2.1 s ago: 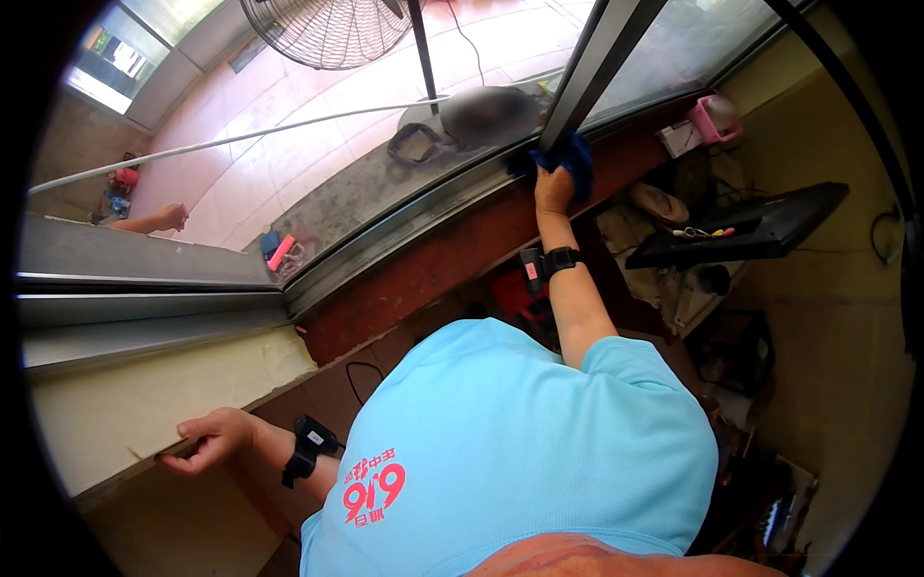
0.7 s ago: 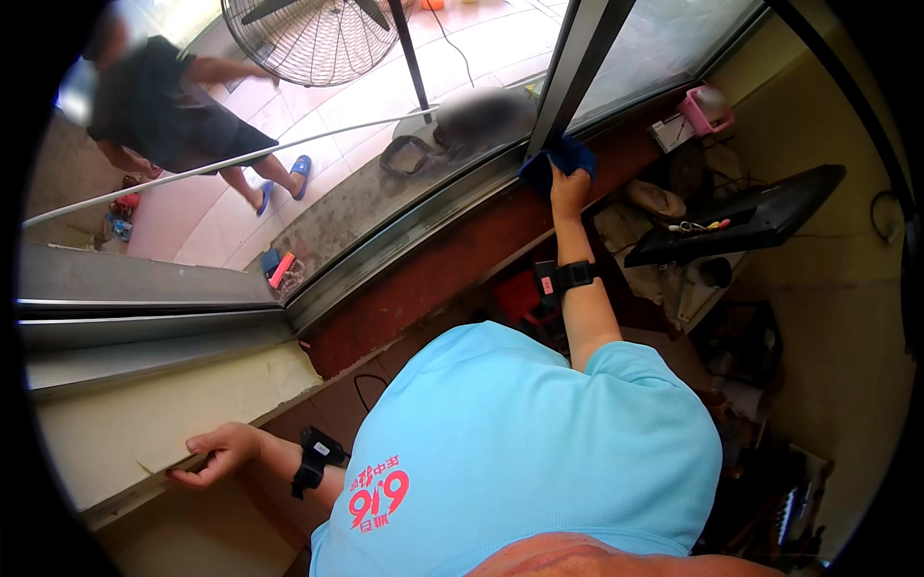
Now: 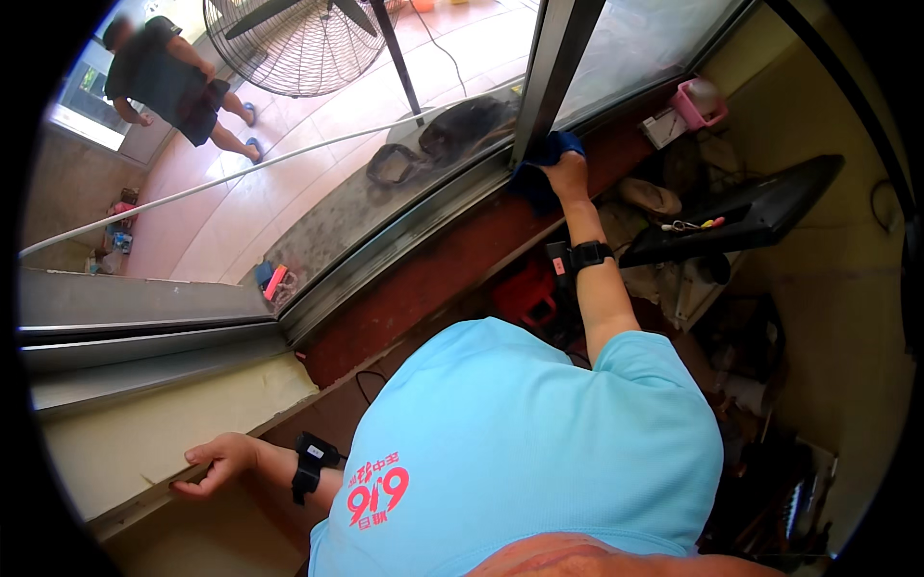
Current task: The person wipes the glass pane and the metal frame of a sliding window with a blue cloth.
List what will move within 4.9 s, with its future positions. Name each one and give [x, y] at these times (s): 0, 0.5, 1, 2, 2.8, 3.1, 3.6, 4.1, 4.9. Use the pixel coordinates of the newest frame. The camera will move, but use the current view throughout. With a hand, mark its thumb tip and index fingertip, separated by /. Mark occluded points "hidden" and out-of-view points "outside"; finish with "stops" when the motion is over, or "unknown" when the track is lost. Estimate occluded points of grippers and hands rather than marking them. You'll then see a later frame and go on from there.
blue cloth: [546, 159] [547, 159] [557, 155] [555, 148] [537, 172] [535, 166] [540, 164] [537, 158] [533, 181]
right hand: [529, 158]/[548, 143] [536, 143]/[556, 133] [545, 149]/[562, 139] [543, 156]/[558, 146] [505, 175]/[526, 152] [505, 174]/[522, 151] [509, 167]/[527, 143] [513, 161]/[523, 149] [514, 172]/[521, 165]

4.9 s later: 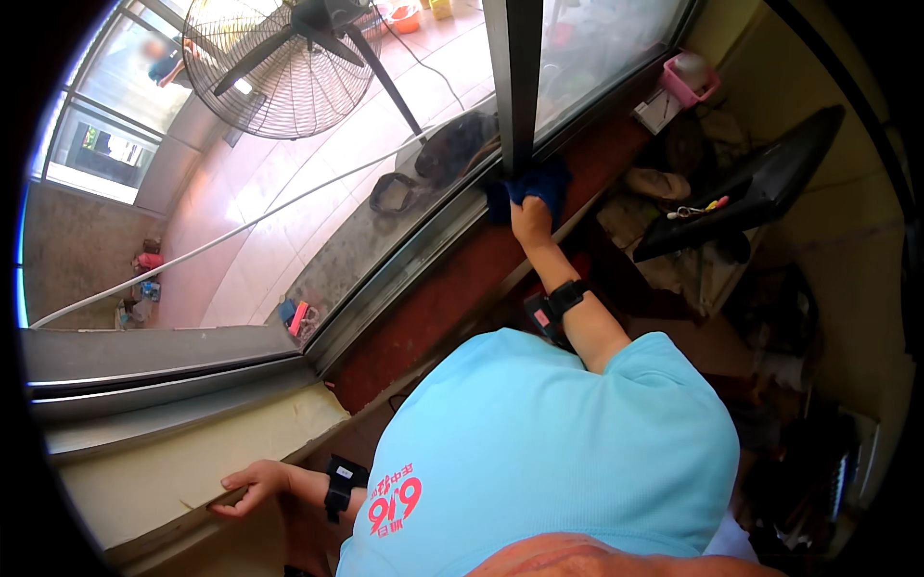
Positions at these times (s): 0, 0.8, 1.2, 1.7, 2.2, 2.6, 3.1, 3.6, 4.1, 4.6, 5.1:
blue cloth: [530, 186] [535, 182] [533, 177] [534, 181] [533, 180] [531, 177] [514, 147] [512, 127] [514, 129] [534, 158] [450, 243]
left hand: [221, 480]/[213, 504] [218, 481]/[210, 502] [219, 481]/[211, 504] [219, 480]/[210, 503] [219, 479]/[209, 501] [219, 480]/[209, 503] [219, 481]/[210, 502] [219, 480]/[210, 502] [218, 479]/[209, 502] [219, 480]/[210, 504] [276, 431]/[245, 434]
right hand: [509, 181]/[515, 173] [516, 176]/[521, 170] [507, 177]/[517, 170] [504, 179]/[512, 179] [505, 176]/[510, 172] [504, 178]/[508, 176] [495, 147]/[495, 145] [488, 132]/[492, 131] [506, 124]/[511, 131] [505, 161]/[512, 158] [445, 263]/[428, 240]

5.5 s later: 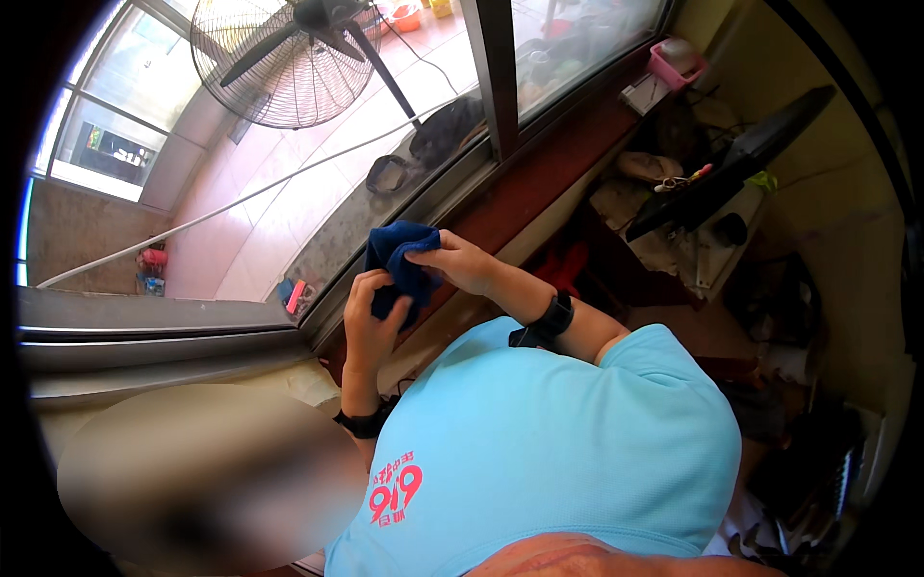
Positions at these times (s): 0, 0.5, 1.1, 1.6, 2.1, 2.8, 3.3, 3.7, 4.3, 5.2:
blue cloth: [403, 267] [416, 254] [514, 205] [580, 149] [546, 150] [616, 78] [569, 133] [545, 147] [580, 122] [444, 250]
left hand: [404, 297]/[391, 282] [373, 274]/[375, 267] [299, 323]/[291, 306] [212, 469]/[197, 479] [218, 465]/[204, 477] [221, 466]/[208, 483] [214, 458]/[201, 476] [215, 461]/[201, 474] [215, 458]/[200, 471] [223, 448]/[202, 468]
right hand: [407, 257]/[393, 260] [435, 263]/[420, 253] [545, 174]/[514, 170] [603, 118]/[595, 123] [519, 141]/[523, 133] [631, 68]/[616, 71] [540, 136]/[535, 133] [538, 135]/[530, 128] [579, 104]/[560, 99] [432, 235]/[420, 236]

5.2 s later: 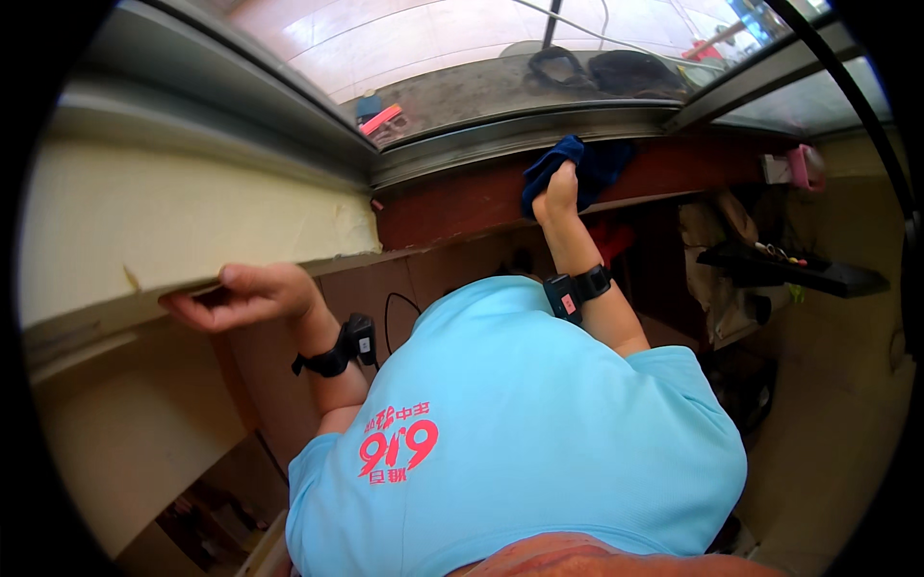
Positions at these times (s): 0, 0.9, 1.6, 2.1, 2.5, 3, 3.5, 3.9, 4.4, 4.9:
blue cloth: [575, 167] [428, 193] [351, 215] [399, 279] [300, 315] [315, 326] [317, 346] [333, 331] [338, 334] [361, 307]
left hand: [225, 269]/[171, 293] [246, 288]/[203, 272] [255, 301]/[205, 282] [289, 346]/[284, 323] [297, 360]/[289, 335] [305, 366]/[299, 354] [293, 379]/[288, 373] [302, 371]/[297, 358] [308, 325]/[306, 310] [295, 314]/[293, 296]
right hand: [576, 147]/[557, 139] [409, 166]/[388, 174] [350, 167]/[337, 197] [401, 232]/[368, 233] [292, 319]/[280, 301] [295, 322]/[301, 310] [313, 350]/[311, 342] [335, 340]/[331, 337] [322, 330]/[308, 327] [347, 295]/[342, 294]

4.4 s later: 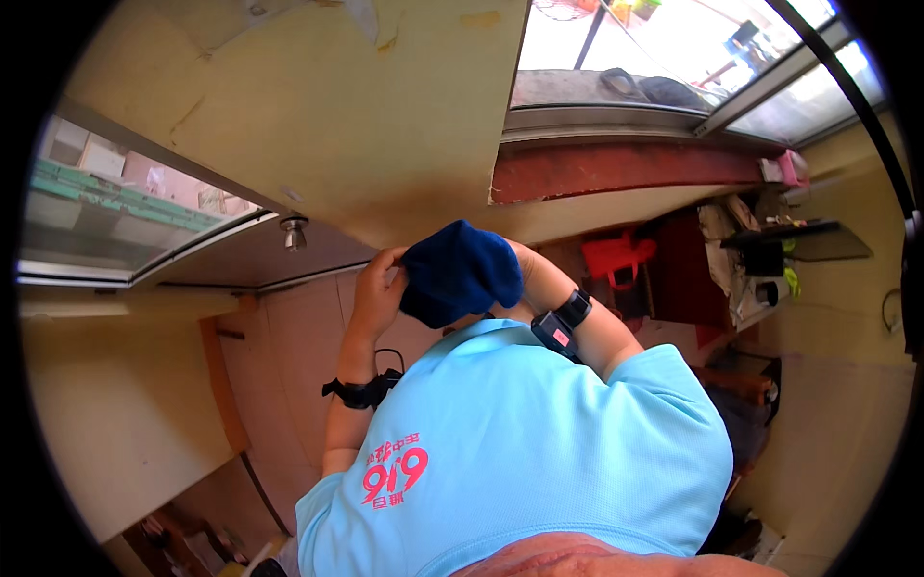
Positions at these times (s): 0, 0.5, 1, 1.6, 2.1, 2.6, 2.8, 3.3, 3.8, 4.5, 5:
blue cloth: [459, 274] [521, 225] [592, 54] [526, 122] [512, 106] outside outside [520, 115] outside [576, 110] [518, 136]
left hand: [411, 271]/[413, 251] [386, 263]/[386, 242] [360, 361]/[356, 357] [386, 391]/[387, 389] [390, 390]/[395, 392] [382, 379]/[385, 379] [378, 383]/[379, 380] [368, 385]/[372, 383] [374, 385]/[380, 389] [372, 390]/[374, 386] [375, 383]/[377, 381]
right hand: [454, 259]/[426, 261] [511, 209]/[497, 213] [569, 47]/[563, 47] [508, 125]/[507, 124] [499, 103]/[501, 108] outside outside [507, 107]/[505, 108] outside [584, 97]/[582, 95] [488, 150]/[487, 146]

